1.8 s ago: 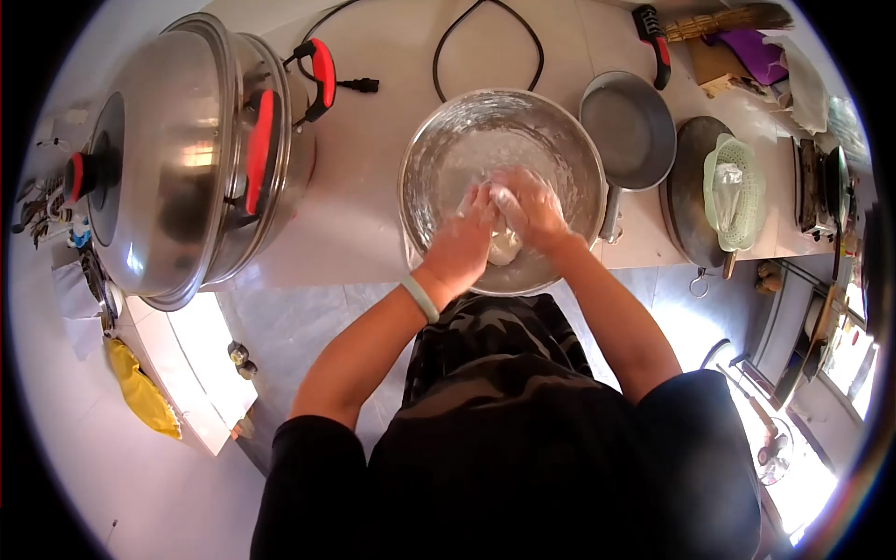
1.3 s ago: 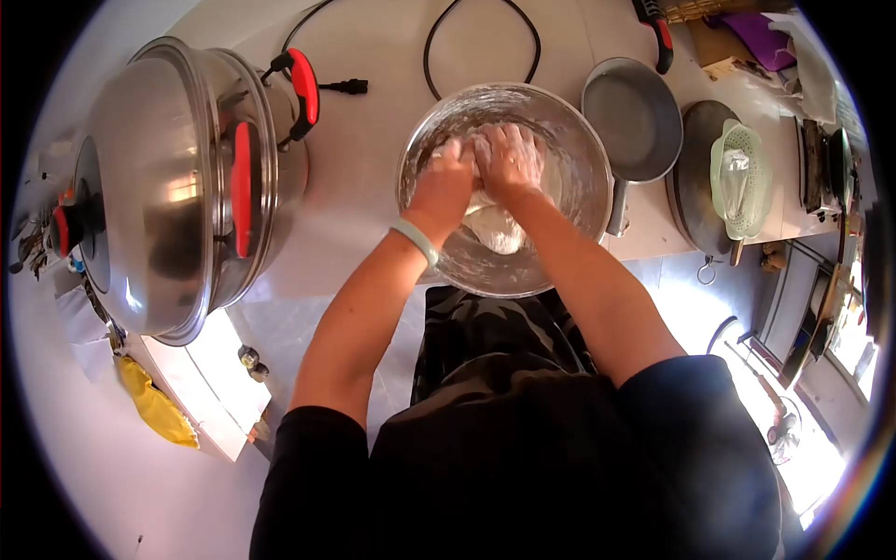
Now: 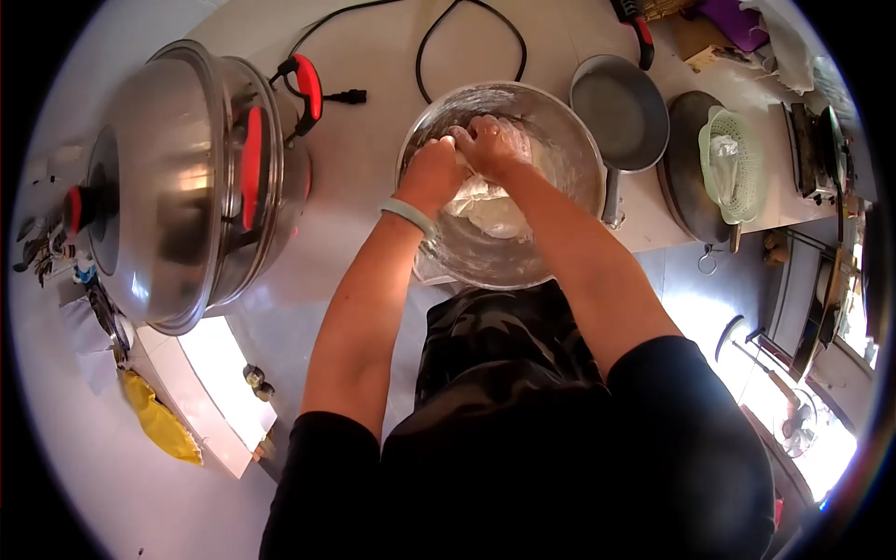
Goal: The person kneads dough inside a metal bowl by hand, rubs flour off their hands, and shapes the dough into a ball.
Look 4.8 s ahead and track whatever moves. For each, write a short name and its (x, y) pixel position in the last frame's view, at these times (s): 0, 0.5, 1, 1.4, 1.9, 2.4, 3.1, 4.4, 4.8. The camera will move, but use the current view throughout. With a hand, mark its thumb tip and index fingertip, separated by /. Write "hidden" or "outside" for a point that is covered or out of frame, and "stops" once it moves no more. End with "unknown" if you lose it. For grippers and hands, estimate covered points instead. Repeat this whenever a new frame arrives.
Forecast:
white dough lump: (496, 189) (503, 218) (499, 184) (507, 216) (507, 214) (484, 153) stops
left hand: (467, 168)/(451, 151) (507, 248)/(492, 230) (476, 160)/(451, 141) (501, 235)/(485, 204) (507, 246)/(506, 234) (451, 165)/(440, 158) (474, 209)/(472, 186) (477, 214)/(461, 193) (487, 207)/(488, 192)
right hand: (454, 133)/(467, 133) (496, 215)/(494, 197) (470, 123)/(477, 131) (523, 217)/(521, 204) (528, 238)/(520, 222) (477, 181)/(463, 125) (493, 150)/(486, 127) (516, 188)/(502, 193) (506, 194)/(501, 206)

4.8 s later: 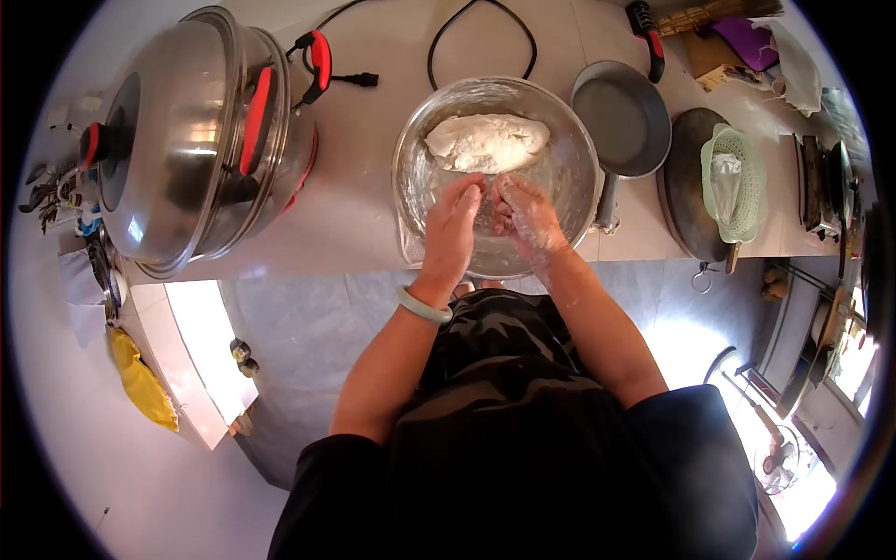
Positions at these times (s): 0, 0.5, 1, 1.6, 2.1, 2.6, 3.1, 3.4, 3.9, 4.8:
left hand: (477, 191)/(481, 178) (505, 183)/(512, 178) (493, 187)/(508, 181) (488, 182)/(499, 187) (497, 192)/(498, 186) (479, 185)/(495, 191) (505, 211)/(508, 193) (515, 208)/(517, 188) (503, 187)/(524, 201) (526, 224)/(520, 194)
right hand: (498, 182)/(492, 193) (500, 174)/(485, 185) (493, 168)/(477, 181) (485, 198)/(489, 193) (480, 197)/(491, 191) (480, 187)/(478, 194) (512, 172)/(476, 183) (504, 178)/(471, 185) (511, 188)/(469, 197) (562, 150)/(494, 143)

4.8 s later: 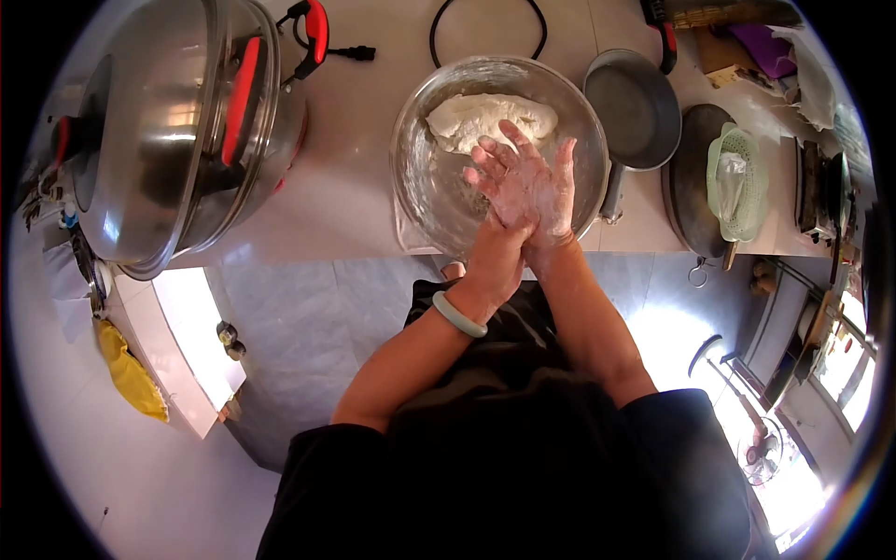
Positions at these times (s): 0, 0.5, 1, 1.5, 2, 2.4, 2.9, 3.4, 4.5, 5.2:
left hand: (535, 214)/(528, 181) (521, 186)/(532, 168) (511, 192)/(534, 172) (503, 198)/(525, 189) (504, 200)/(530, 191) (502, 199)/(520, 196) (526, 198)/(536, 176) (535, 201)/(546, 179) (543, 228)/(537, 184) (540, 220)/(544, 193)
right hand: (578, 140)/(506, 128) (561, 146)/(500, 126) (610, 146)/(528, 112) (596, 152)/(517, 125) (606, 154)/(530, 125) (603, 152)/(515, 125) (594, 145)/(505, 123) (565, 159)/(500, 142) (599, 153)/(499, 129) (575, 156)/(478, 139)

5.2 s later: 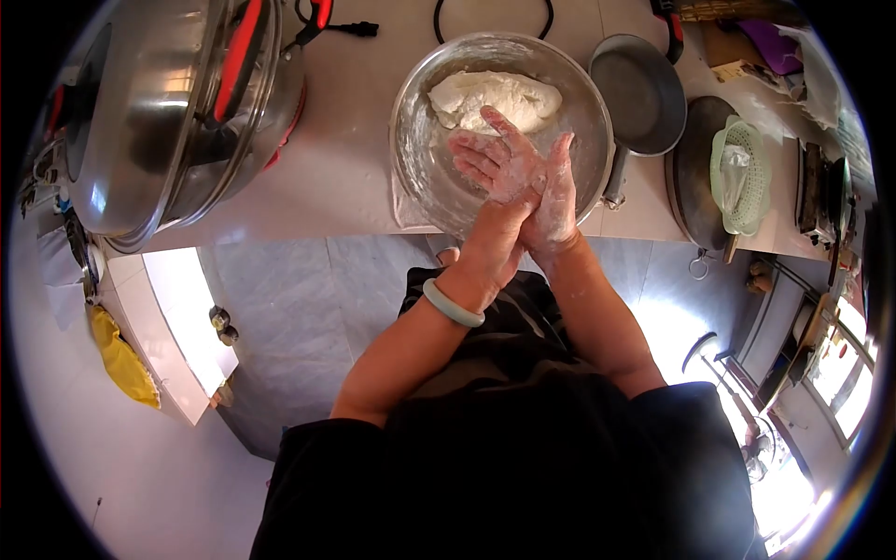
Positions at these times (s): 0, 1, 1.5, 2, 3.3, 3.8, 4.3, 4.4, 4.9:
white dough lump: (494, 101) (494, 101) (494, 101) (494, 101) (494, 101) (487, 104) (478, 120) (479, 123) (498, 120)
left hand: (545, 197)/(548, 172) (534, 193)/(537, 166) (501, 148)/(497, 131) (491, 145)/(494, 140) (463, 150)/(472, 137) (465, 191)/(476, 167) (425, 167)/(409, 129) (411, 164)/(385, 127) (400, 155)/(383, 131)
right hand: (583, 130)/(482, 112) (558, 129)/(481, 111) (563, 139)/(493, 120) (574, 149)/(496, 121) (525, 149)/(521, 120) (477, 106)/(481, 70) (461, 144)/(487, 81) (460, 133)/(485, 80) (494, 98)/(526, 77)

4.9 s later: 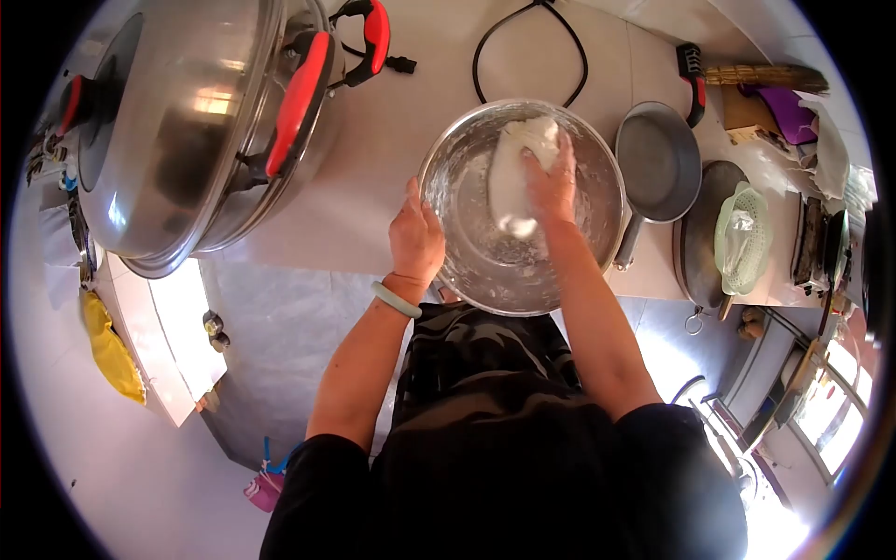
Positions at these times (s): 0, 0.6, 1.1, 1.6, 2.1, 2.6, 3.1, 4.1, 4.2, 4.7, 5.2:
white dough lump: (522, 175) (506, 259) (511, 163) (525, 225) (480, 196) stops
right hand: (522, 154)/(554, 134) (501, 270)/(461, 250) (520, 181)/(484, 139) (524, 227)/(543, 191) (526, 206)/(538, 179) (545, 254)/(550, 230) (520, 275)/(523, 259) (536, 226)/(531, 203) (517, 254)/(509, 229) (534, 207)/(527, 189) (523, 153)/(531, 142)

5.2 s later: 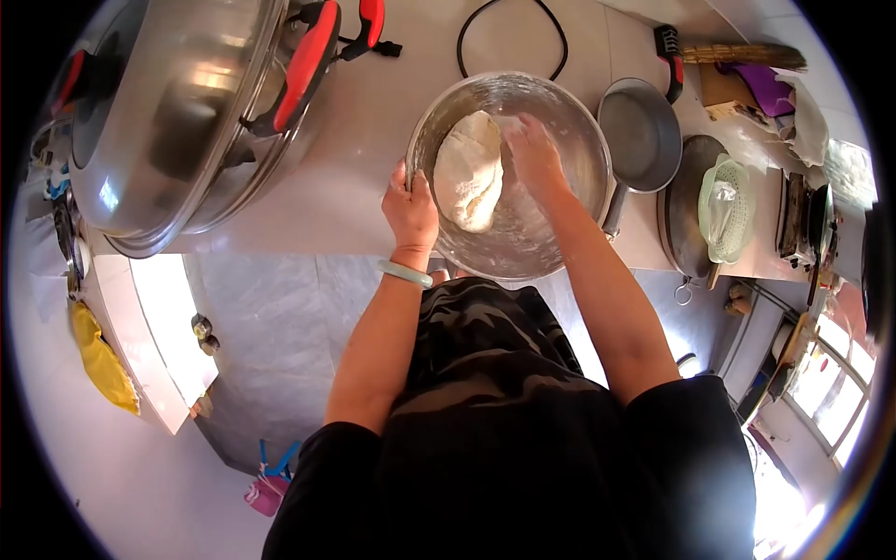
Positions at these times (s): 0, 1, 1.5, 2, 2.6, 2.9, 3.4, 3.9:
white dough lump: (469, 171) (480, 171) (477, 197) (481, 177) (482, 189) (496, 208) (490, 159) (505, 201)
right hand: (509, 128)/(516, 119) (459, 126)/(478, 110) (457, 178)/(458, 163) (458, 154)/(471, 126) (455, 132)/(476, 134) (472, 218)/(481, 180) (458, 114)/(479, 110) (473, 197)/(472, 184)

